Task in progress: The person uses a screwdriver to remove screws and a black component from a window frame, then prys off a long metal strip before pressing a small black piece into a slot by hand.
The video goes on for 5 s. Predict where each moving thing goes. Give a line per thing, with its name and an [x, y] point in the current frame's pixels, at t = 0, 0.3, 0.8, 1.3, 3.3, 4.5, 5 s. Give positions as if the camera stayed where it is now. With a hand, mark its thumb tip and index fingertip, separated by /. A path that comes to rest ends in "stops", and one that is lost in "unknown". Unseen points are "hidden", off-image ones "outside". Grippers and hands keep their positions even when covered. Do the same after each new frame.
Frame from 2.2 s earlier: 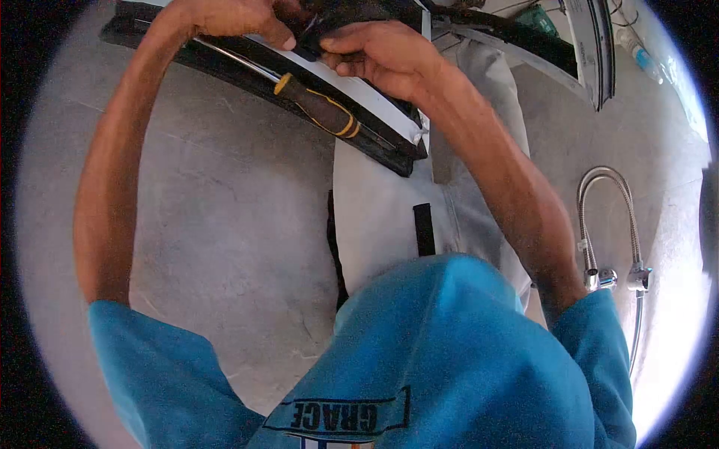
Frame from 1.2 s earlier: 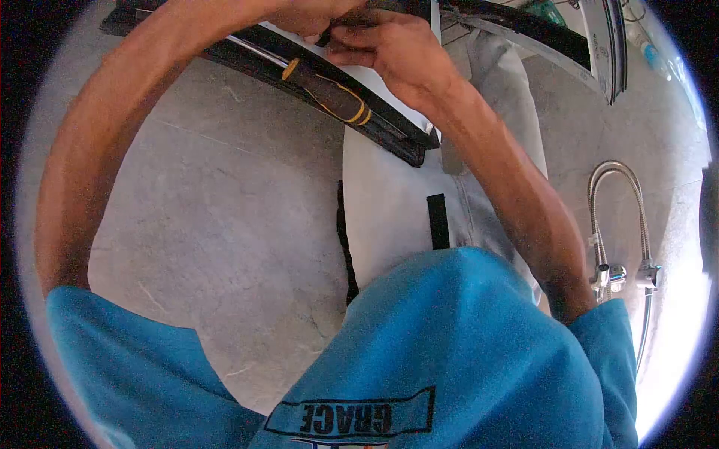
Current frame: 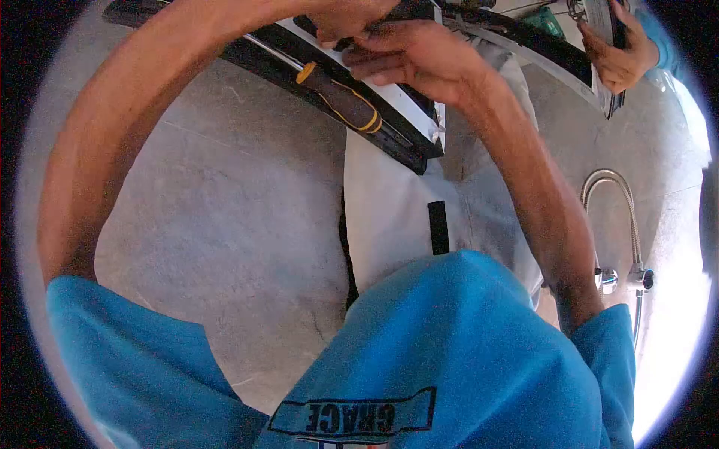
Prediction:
black and white window frame: [326, 56] [320, 56] [321, 50] [315, 58] [294, 24] [307, 27] [304, 26]
small black plastic cap: [343, 45] [340, 43] [337, 41] [339, 37] [339, 33] [342, 34] [345, 30]
left hand: [346, 27]/[333, 19] [346, 25]/[335, 18] [331, 26]/[340, 16] [281, 34]/outside unknown
right hand: [359, 32]/[348, 38] [350, 35]/[345, 45] [343, 36]/[344, 45] [342, 36]/[347, 49] [347, 31]/[350, 56] [356, 29]/[351, 39] [355, 28]/[354, 40]

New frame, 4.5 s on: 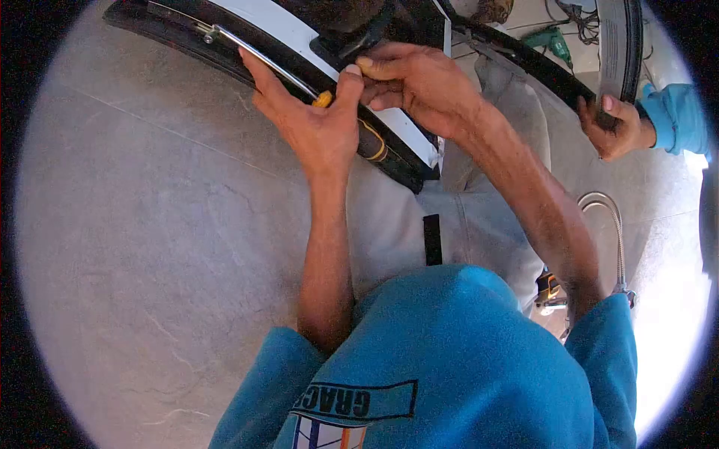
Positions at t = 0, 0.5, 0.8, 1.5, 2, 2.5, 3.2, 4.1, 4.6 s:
black and white window frame: [315, 54] [312, 54] [312, 53] [309, 45] [312, 39] [312, 40] [313, 54] [349, 95] [356, 115]
left hand: [349, 71]/[243, 53] [351, 72]/[241, 53] [354, 74]/[245, 53] [351, 68]/[243, 48] [353, 68]/[245, 50] [352, 68]/[243, 49] [349, 73]/[244, 56] [332, 9]/outside unknown
right hand: [366, 60]/[360, 68] [366, 60]/[363, 70] [367, 61]/[364, 70] [355, 59]/[357, 72] [358, 59]/[351, 69] [366, 58]/[356, 72] [362, 62]/[350, 65] [369, 86]/[361, 69] unknown

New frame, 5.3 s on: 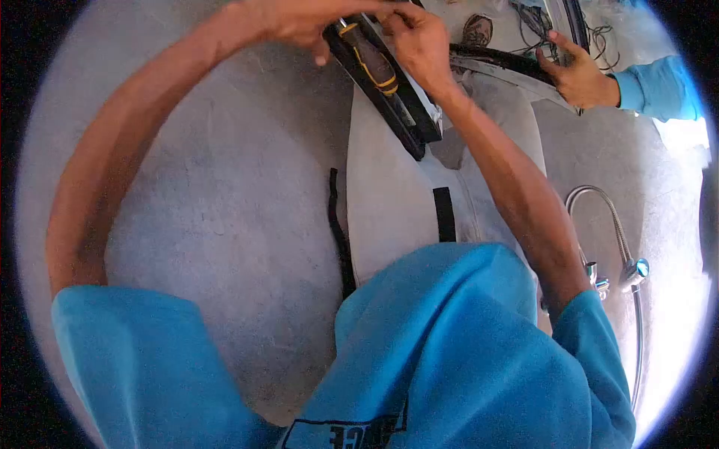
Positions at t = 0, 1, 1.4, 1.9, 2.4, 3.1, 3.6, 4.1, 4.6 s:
black and white window frame: [384, 47] [374, 35] [373, 25] [379, 19] [367, 7] [368, 3] [368, 12] stops
small black plastic cap: hidden [376, 16] [377, 13] [387, 12] [368, 25] [374, 28] stops
left hand: [321, 45]/outside [318, 49]/[382, 6] outside [359, 6]/outside [334, 39]/outside [339, 42]/outside [339, 48]/outside [340, 46]/outside [333, 48]/outside
right hand: [387, 15]/[385, 10] [380, 22]/[384, 18] [389, 10]/[387, 16] [396, 9]/[391, 6] [389, 17]/[384, 17] [387, 23]/[386, 22] [392, 19]/[393, 19] [392, 22]/[390, 19] [397, 29]/[390, 16]

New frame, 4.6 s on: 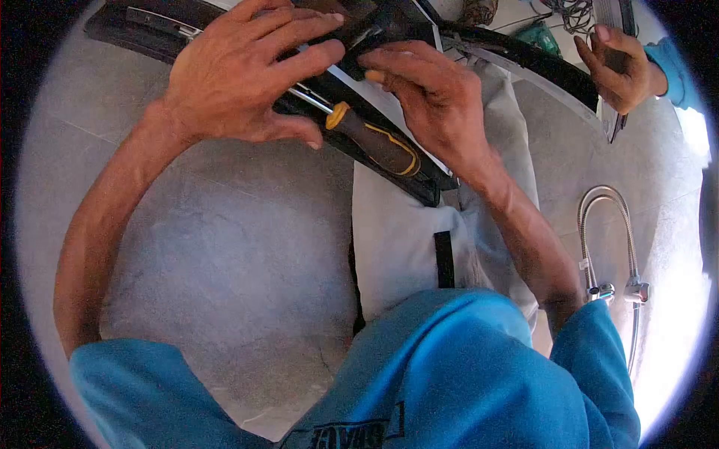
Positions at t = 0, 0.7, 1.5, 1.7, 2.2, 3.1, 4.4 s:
black and white window frame: [337, 65] [342, 31] [310, 12] [290, 8] [296, 26] [339, 7] [305, 16]
small black plastic cap: [357, 67] [359, 52] [353, 46] [359, 45] [377, 20] outside outside
left hand: [299, 130]/[335, 41] [291, 122]/[363, 46] [301, 112]/[325, 16] [265, 12]/outside [278, 44]/[168, 61] [300, 66]/[304, 59] [303, 70]/[296, 52]
right hand: [384, 80]/[369, 63] [376, 60]/[375, 48] [369, 59]/[357, 55] [379, 53]/[367, 54] [440, 30]/[422, 25] [394, 186]/[433, 111] [402, 180]/[426, 117]

